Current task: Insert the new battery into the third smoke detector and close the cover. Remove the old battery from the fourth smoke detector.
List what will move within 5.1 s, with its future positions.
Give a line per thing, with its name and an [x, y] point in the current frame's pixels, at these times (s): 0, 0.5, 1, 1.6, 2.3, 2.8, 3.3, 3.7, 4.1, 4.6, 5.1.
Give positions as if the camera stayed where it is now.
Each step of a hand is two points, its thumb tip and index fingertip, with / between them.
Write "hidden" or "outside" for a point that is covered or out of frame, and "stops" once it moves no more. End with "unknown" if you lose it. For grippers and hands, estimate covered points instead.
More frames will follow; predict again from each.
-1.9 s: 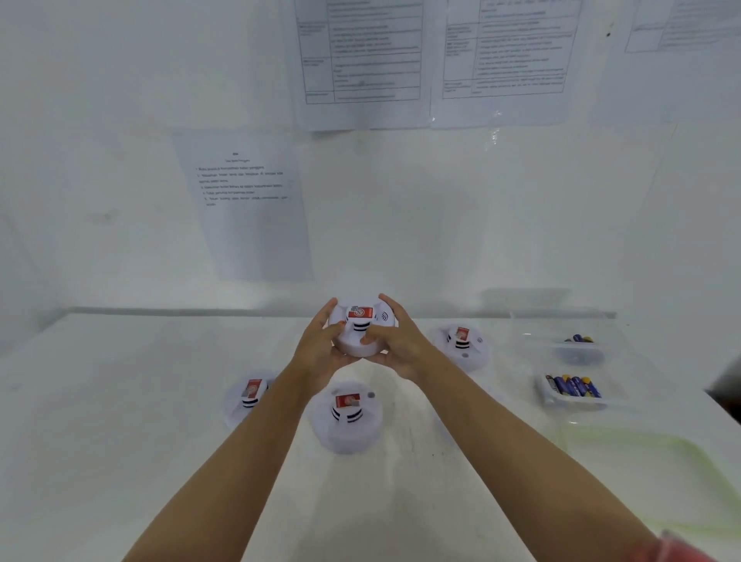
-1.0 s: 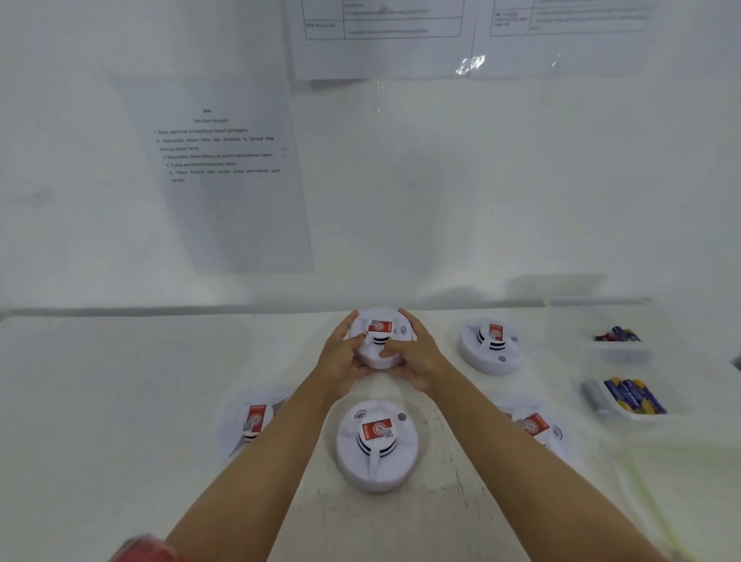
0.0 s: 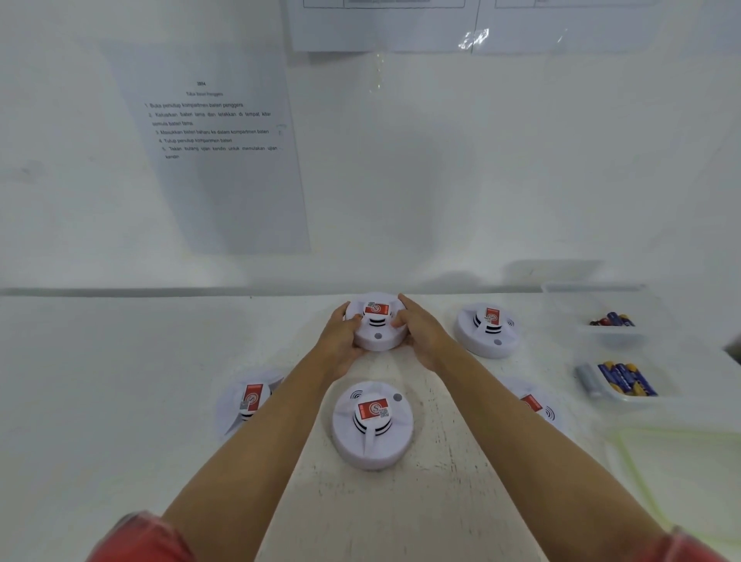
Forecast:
round white smoke detector: [372, 423] [372, 423] [372, 423] [372, 423] [387, 425] [484, 371] [617, 312] [615, 303] [606, 297] [594, 309] [581, 313]
white plastic cover plate: hidden hidden hidden hidden hidden hidden hidden hidden [623, 293] [604, 305] [591, 309]
left hand: [363, 317]/[364, 304] [364, 324]/[372, 328] [360, 327]/[370, 334] [334, 369]/[336, 366] [407, 432]/[381, 418] [509, 390]/[458, 329] [649, 284]/[605, 285] [642, 275]/[634, 283] [666, 279]/[626, 259] [637, 273]/[595, 250] [578, 277]/[634, 281]
right hand: [386, 323]/[386, 300] [405, 330]/[410, 299] [401, 331]/[408, 307] [411, 378]/[401, 361] [424, 462]/[399, 436] [540, 398]/[523, 354] [664, 326]/[665, 285] [668, 308]/[655, 291] [631, 306]/[617, 263] [612, 307]/[612, 273] [596, 315]/[598, 294]

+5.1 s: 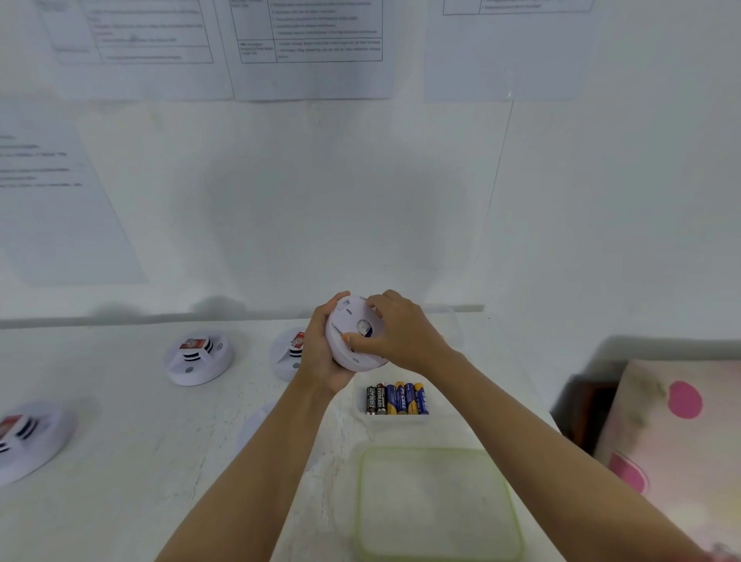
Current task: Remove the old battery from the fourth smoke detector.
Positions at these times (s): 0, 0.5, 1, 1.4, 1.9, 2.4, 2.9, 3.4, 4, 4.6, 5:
round white smoke detector: [357, 334] [355, 329] [338, 339] [267, 387] [237, 400] [241, 402] [255, 393] [347, 341] [368, 333] stops
white plastic cover plate: [362, 329] [361, 324] [349, 320] [315, 373] [308, 491] [305, 509] [314, 516] stops
blue and yellow battery: hidden hidden hidden [271, 417] [227, 421] [224, 429] [233, 426] [359, 346] [385, 336] [381, 335] [388, 328]
blue and yellow battery: hidden hidden hidden [287, 412] [251, 419] [254, 423] [268, 419] [368, 358] [390, 350] [382, 345] [384, 341]
left hand: [341, 299]/[364, 302] [339, 293]/[363, 296] [321, 302]/[355, 300] [251, 353]/[273, 352] [210, 363]/[226, 363] [214, 364]/[234, 366] [229, 352]/[254, 354] [321, 308]/[339, 307] [346, 305]/[362, 301] [345, 300]/[363, 308] [345, 300]/[365, 303]
right hand: [344, 335]/[366, 315] [348, 344]/[368, 321] [338, 348]/[351, 321] [300, 417]/[294, 368] [283, 545]/[283, 472] [274, 551]/[273, 484] [273, 381]/[294, 383] [343, 353]/[367, 339] [376, 350]/[387, 334] [384, 335]/[372, 331] [400, 324]/[406, 339]

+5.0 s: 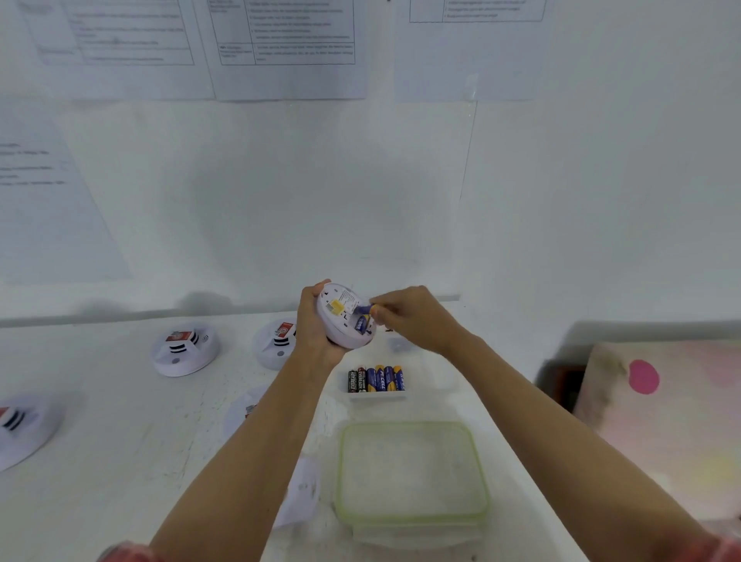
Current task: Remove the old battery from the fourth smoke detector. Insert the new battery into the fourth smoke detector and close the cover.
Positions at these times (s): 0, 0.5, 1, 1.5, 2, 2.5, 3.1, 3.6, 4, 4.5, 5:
round white smoke detector: [346, 315] [342, 314] [345, 320] [350, 331] [350, 336] [350, 334] [355, 337] [371, 323] [352, 316] [343, 311] [339, 297]
blue and yellow battery: [365, 309] [410, 373] stops
blue and yellow battery: [362, 324] [358, 322] [363, 331] [371, 343] [369, 347] [369, 343] [369, 345] [389, 323] [420, 350] [422, 380] [431, 378]
left hand: [326, 288]/[344, 289] [322, 286]/[335, 288] [326, 290]/[341, 292] [333, 301]/[343, 300] [334, 305]/[342, 302] [335, 301]/[342, 298] [341, 305]/[345, 305] [356, 294]/[364, 289] [334, 286]/[341, 281] [324, 283]/[331, 279] [321, 272]/[330, 269]
right hand: [376, 307]/[383, 322] [416, 381]/[412, 364] [368, 328]/[373, 312] [360, 352]/[368, 328] [365, 358]/[366, 336] [365, 355]/[366, 342] [367, 357]/[372, 349] [377, 339]/[397, 320] [416, 351]/[424, 333] [418, 366]/[415, 344] [380, 333]/[390, 324]

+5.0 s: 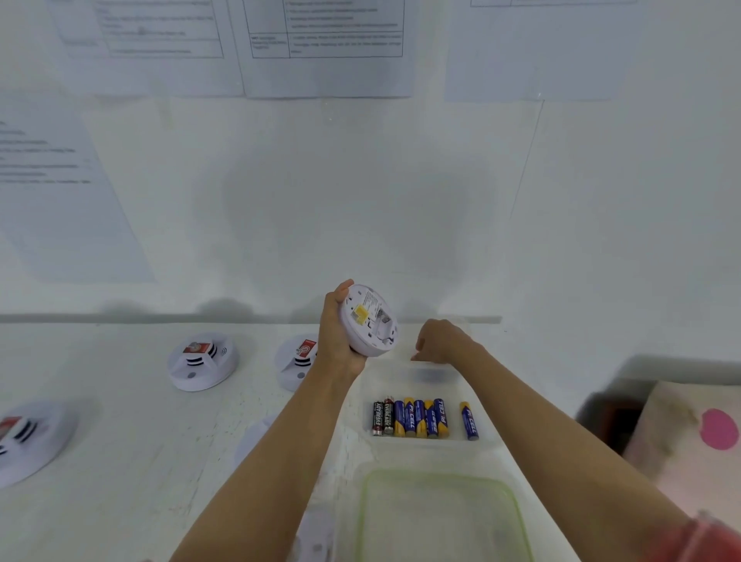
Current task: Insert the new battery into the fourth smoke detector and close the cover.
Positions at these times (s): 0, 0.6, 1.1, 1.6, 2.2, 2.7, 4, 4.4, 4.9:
round white smoke detector: [368, 320] [370, 321] [361, 324] [361, 337] [350, 339] [349, 347] [359, 329] [357, 329] [351, 331]
black battery: hidden hidden [419, 332] [391, 310] [364, 353] [362, 347] [370, 331] [368, 333] [362, 334]
left hand: [350, 290]/[360, 289] [349, 291]/[360, 289] [342, 291]/[355, 291] [336, 302]/[354, 299] [331, 305]/[346, 304] [331, 311]/[348, 318] [341, 297]/[352, 296] [339, 298]/[349, 297] [330, 297]/[346, 301]
right hand: [410, 359]/[422, 348] [415, 351]/[412, 343] [418, 319]/[421, 313] [395, 306]/[395, 296] [366, 357]/[354, 352] [362, 361]/[356, 356] [435, 348]/[434, 348] [426, 352]/[427, 342] [395, 306]/[397, 298]

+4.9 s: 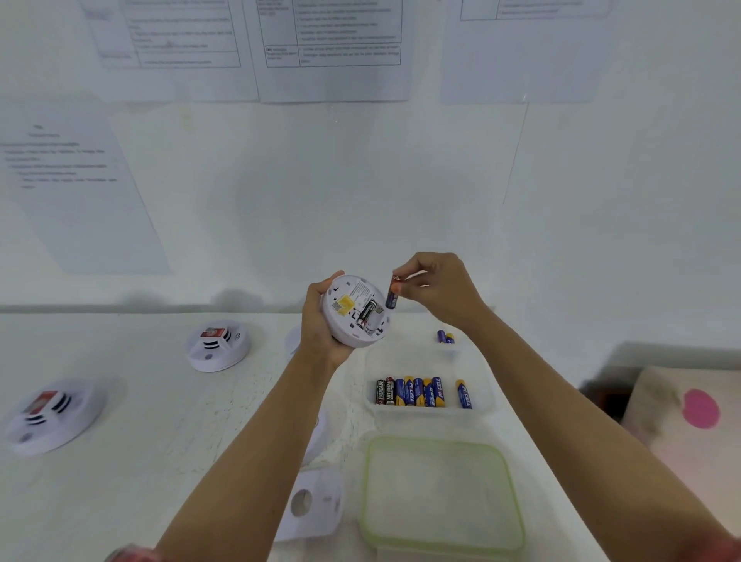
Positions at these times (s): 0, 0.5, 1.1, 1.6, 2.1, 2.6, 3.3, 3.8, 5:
round white smoke detector: [355, 311] [350, 319] [353, 323] [347, 310] [319, 337] [203, 445] [103, 529] [152, 499] [148, 480]
white plastic cover plate: [306, 503] [306, 503] [306, 503] [306, 503] [306, 503] [306, 503] [252, 485] [178, 479] [174, 465]
black battery: [366, 313] [362, 322] [365, 325] [359, 313] [332, 340] [217, 452] [120, 539] hidden hidden
dark blue and red battery: [393, 293] [373, 323] [374, 332] [369, 316] [341, 345] [225, 462] [129, 551] hidden hidden
left hand: [336, 281]/[351, 283] [329, 290]/[341, 281] [331, 294]/[342, 292] [326, 282]/[341, 279] [298, 305]/[312, 299] [179, 403]/[204, 394] [63, 499]/[139, 456] [143, 423]/[143, 449] [125, 424]/[162, 419]
right hand: [395, 288]/[397, 280] [375, 305]/[382, 302] [374, 319]/[381, 326] [366, 317]/[372, 294] [352, 324]/[349, 314] [293, 487]/[306, 439] [221, 531]/[240, 459] [136, 534]/[155, 462] [138, 537]/[162, 450]

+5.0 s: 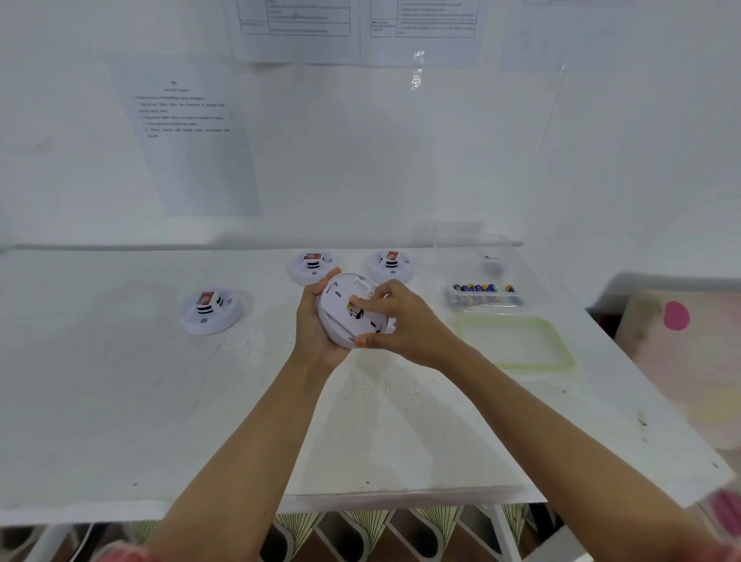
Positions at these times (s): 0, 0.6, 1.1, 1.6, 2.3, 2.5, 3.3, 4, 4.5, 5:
right hand: [352, 341]/[348, 299] [348, 336]/[359, 285] [348, 333]/[364, 284] [354, 331]/[362, 273] [354, 327]/[348, 272] [355, 329]/[347, 274] [362, 329]/[360, 270] [347, 326]/[364, 289] [353, 308]/[362, 271] [353, 311]/[368, 286]

